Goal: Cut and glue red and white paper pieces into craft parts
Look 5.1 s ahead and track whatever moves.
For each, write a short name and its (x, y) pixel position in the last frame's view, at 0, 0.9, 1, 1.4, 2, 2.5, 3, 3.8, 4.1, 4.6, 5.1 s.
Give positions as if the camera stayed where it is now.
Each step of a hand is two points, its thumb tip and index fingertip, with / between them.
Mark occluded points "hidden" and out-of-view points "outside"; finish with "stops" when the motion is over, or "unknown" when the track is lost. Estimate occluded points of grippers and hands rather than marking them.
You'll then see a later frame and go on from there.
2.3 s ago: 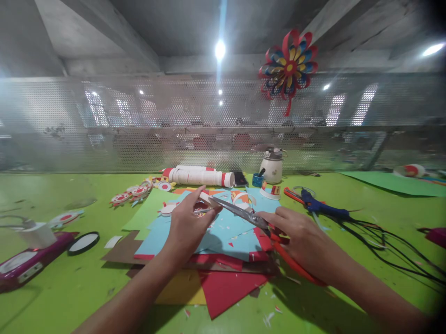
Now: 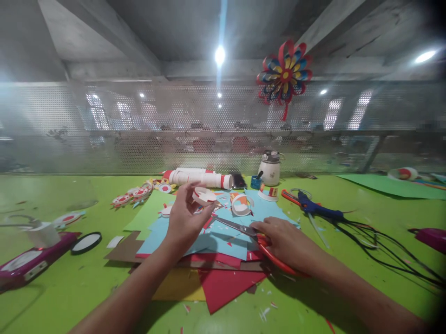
large scissors with red and yellow handles: (255, 234) (263, 221) (266, 219) (262, 215) (265, 216) (261, 222) (251, 230) (254, 225) (251, 220) (253, 237) (257, 240)
small red and white paper cup base: (204, 196) (207, 195) (210, 196) (214, 204) (215, 204) (210, 196) (212, 200) (201, 196) (196, 195) (202, 198) (203, 196)
left hand: (215, 204)/(203, 186) (219, 205)/(207, 180) (220, 207)/(207, 181) (221, 212)/(215, 195) (227, 215)/(219, 195) (207, 197)/(208, 187) (207, 196)/(208, 188) (193, 188)/(199, 184) (188, 192)/(198, 185) (198, 198)/(207, 186) (200, 200)/(208, 186)
right hand: (262, 239)/(252, 233) (262, 227)/(252, 215) (264, 224)/(256, 210) (258, 219)/(253, 210) (256, 221)/(252, 218) (253, 227)/(245, 217) (251, 240)/(243, 232) (251, 235)/(244, 228) (247, 231)/(240, 223) (254, 250)/(248, 251) (256, 251)/(250, 252)

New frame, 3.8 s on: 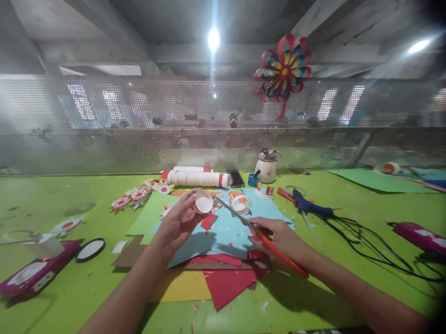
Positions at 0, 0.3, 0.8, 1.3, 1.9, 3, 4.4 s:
large scissors with red and yellow handles: (254, 228) (251, 224) (253, 240) (257, 242) (255, 240) (257, 245) (256, 247)
left hand: (195, 196)/(200, 190) (191, 199)/(199, 190) (201, 205)/(209, 193) (203, 208)/(210, 193) (204, 210)/(209, 190) (204, 211)/(211, 194) (207, 207)/(213, 200)
right hand: (252, 238)/(244, 230) (248, 235)/(241, 226) (254, 252)/(249, 253) (257, 253)/(251, 254) (258, 248)/(244, 236) (257, 257)/(247, 253) (250, 262)/(245, 260)

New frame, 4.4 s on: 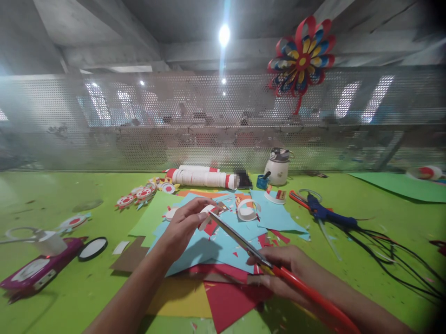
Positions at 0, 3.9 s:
left hand: (209, 214)/(216, 206) (199, 218)/(211, 203)

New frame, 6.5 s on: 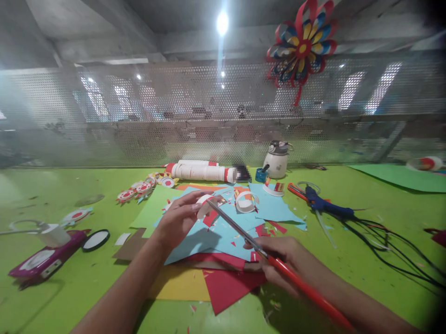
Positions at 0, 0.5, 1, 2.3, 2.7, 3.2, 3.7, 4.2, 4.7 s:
left hand: (202, 206)/(210, 194) (203, 207)/(210, 193) (204, 207)/(211, 193) (205, 209)/(213, 195) (205, 210)/(213, 196) (200, 208)/(208, 192) (209, 209)/(207, 186) (214, 211)/(208, 188) (214, 210)/(209, 188)
right hand: (257, 267)/(254, 273) (264, 268)/(256, 270) (272, 268)/(255, 265) (264, 267)/(250, 260) (266, 264)/(262, 271) (258, 272)/(248, 266) (254, 262)/(243, 257) (263, 261)/(253, 259) (264, 258)/(256, 259)

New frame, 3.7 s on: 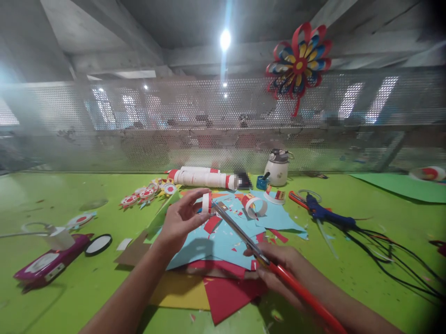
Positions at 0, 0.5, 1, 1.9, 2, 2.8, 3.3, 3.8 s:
large scissors with red and yellow handles: (263, 259) (262, 256) (262, 253) (263, 254) (263, 255) (264, 256) (264, 249) (263, 261)
left hand: (210, 215)/(209, 193) (215, 217)/(210, 194) (215, 216)/(211, 194) (216, 216)/(211, 195) (216, 216)/(211, 195) (216, 216)/(210, 196) (208, 209)/(205, 189) (195, 202)/(212, 206)
right hand: (254, 270)/(244, 265) (263, 269)/(253, 267) (264, 265)/(256, 267) (266, 268)/(254, 263) (265, 267)/(254, 264) (263, 265)/(252, 263) (265, 266)/(250, 258) (272, 282)/(255, 277)

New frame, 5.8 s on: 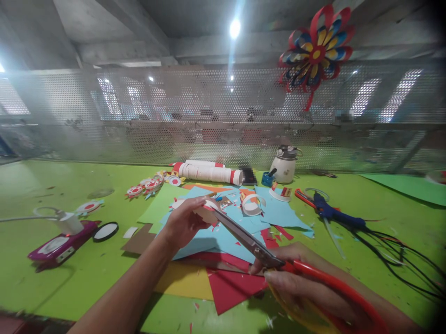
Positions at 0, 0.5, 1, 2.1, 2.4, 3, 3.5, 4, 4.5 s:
large scissors with red and yellow handles: (270, 260) (271, 260) (270, 260) (274, 260) (274, 258) (276, 260) (274, 261) (276, 246) (267, 248)
small red and white paper cup base: (210, 211) (210, 212) (208, 212) (208, 214) (208, 213) (207, 214) (202, 200) (211, 197) (211, 193)
left hand: (207, 198)/(215, 206) (209, 201)/(216, 212) (210, 201)/(215, 212) (211, 202)/(213, 211) (212, 202)/(215, 210) (212, 201)/(215, 211) (204, 191)/(211, 199) (210, 204)/(215, 186) (218, 205)/(213, 182)
right hand: (271, 274)/(266, 286) (274, 275)/(271, 292) (277, 283)/(272, 300) (271, 268)/(284, 299) (270, 267)/(290, 294) (272, 269)/(290, 301) (270, 274)/(265, 284) (271, 259)/(259, 251) (266, 261)/(251, 249)

